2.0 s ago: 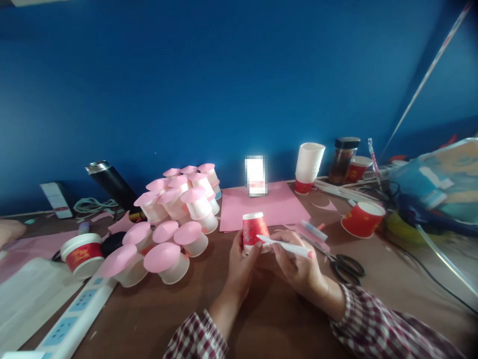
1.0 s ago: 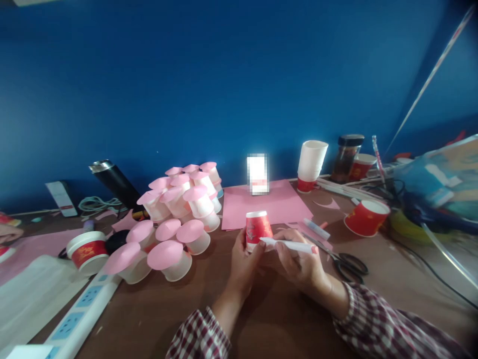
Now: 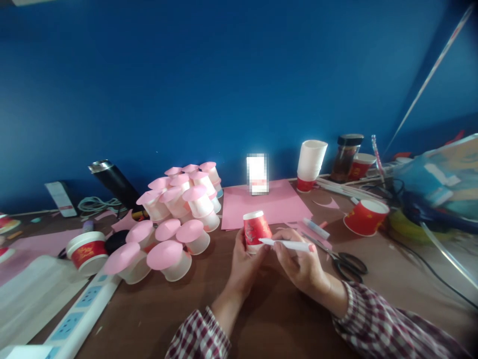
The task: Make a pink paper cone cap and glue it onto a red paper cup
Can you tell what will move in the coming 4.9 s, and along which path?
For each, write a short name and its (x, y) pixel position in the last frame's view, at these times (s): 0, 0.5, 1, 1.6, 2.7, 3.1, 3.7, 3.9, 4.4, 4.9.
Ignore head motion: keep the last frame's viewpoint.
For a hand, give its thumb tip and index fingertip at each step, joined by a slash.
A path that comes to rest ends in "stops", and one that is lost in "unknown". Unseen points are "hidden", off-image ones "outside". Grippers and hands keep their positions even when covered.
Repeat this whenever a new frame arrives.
white marker pen: (287, 244) (287, 245) (290, 242) (294, 238) (300, 233) (301, 231) stops
left hand: (267, 243)/(252, 226) (269, 244)/(254, 227) (270, 245)/(256, 229) (270, 246)/(259, 230) (274, 248)/(263, 231) stops
right hand: (279, 242)/(273, 244) (277, 242)/(273, 244) (282, 238)/(276, 241) (286, 234)/(279, 237) (290, 229)/(286, 231) (291, 228)/(288, 229) stops

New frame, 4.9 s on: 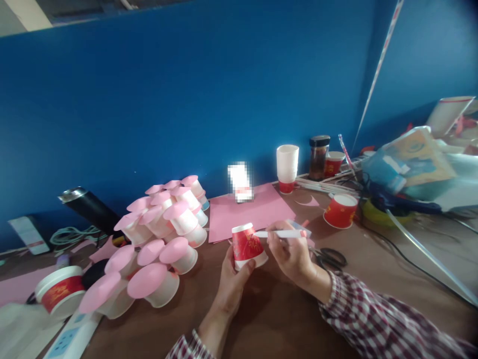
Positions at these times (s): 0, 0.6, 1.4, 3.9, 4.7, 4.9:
red paper cup: (247, 245) (247, 246) (240, 241) (236, 245) stops
white marker pen: (280, 234) (279, 236) (272, 252) (272, 246) stops
right hand: (271, 233)/(268, 235) (269, 235)/(266, 237) (265, 247)/(258, 248) (263, 243)/(259, 246) stops

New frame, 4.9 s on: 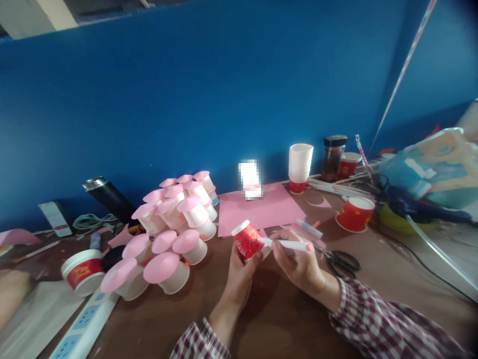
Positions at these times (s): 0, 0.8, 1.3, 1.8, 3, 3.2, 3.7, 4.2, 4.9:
left hand: (260, 250)/(252, 235) (259, 250)/(250, 236) (261, 250)/(252, 234) (262, 249)/(252, 234) (271, 254)/(258, 237) stops

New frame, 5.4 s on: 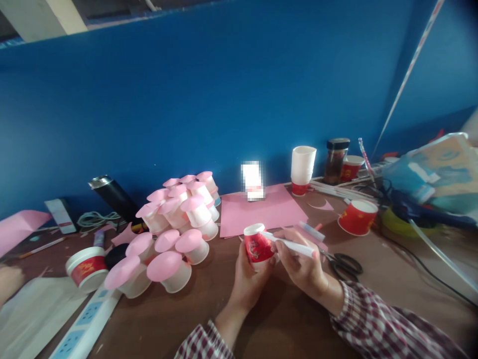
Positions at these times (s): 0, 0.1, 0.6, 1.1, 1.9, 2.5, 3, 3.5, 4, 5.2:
left hand: (275, 256)/(262, 235) (275, 256)/(262, 236) (273, 255)/(261, 238) (274, 256)/(261, 237) (272, 255)/(261, 238) (265, 252)/(255, 236) stops

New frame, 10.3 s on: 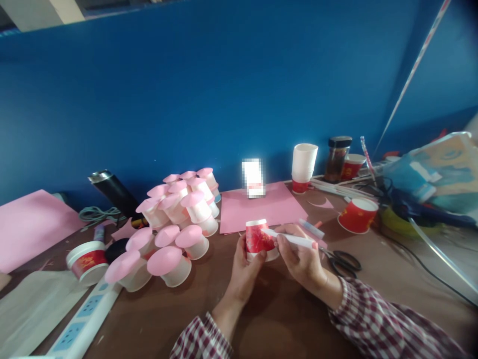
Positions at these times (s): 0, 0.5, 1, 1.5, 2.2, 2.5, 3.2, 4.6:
red paper cup: (260, 239) (255, 237) stops
white marker pen: (290, 238) (290, 243) (286, 247) (285, 247) (285, 247) (288, 243) (292, 241) (284, 247)
right hand: (280, 236)/(276, 235) (282, 238)/(275, 241) (279, 243)/(269, 241) (276, 242)/(270, 240) (276, 243)/(269, 240) (280, 239)/(274, 237) (282, 238)/(277, 239) (274, 244)/(267, 242)

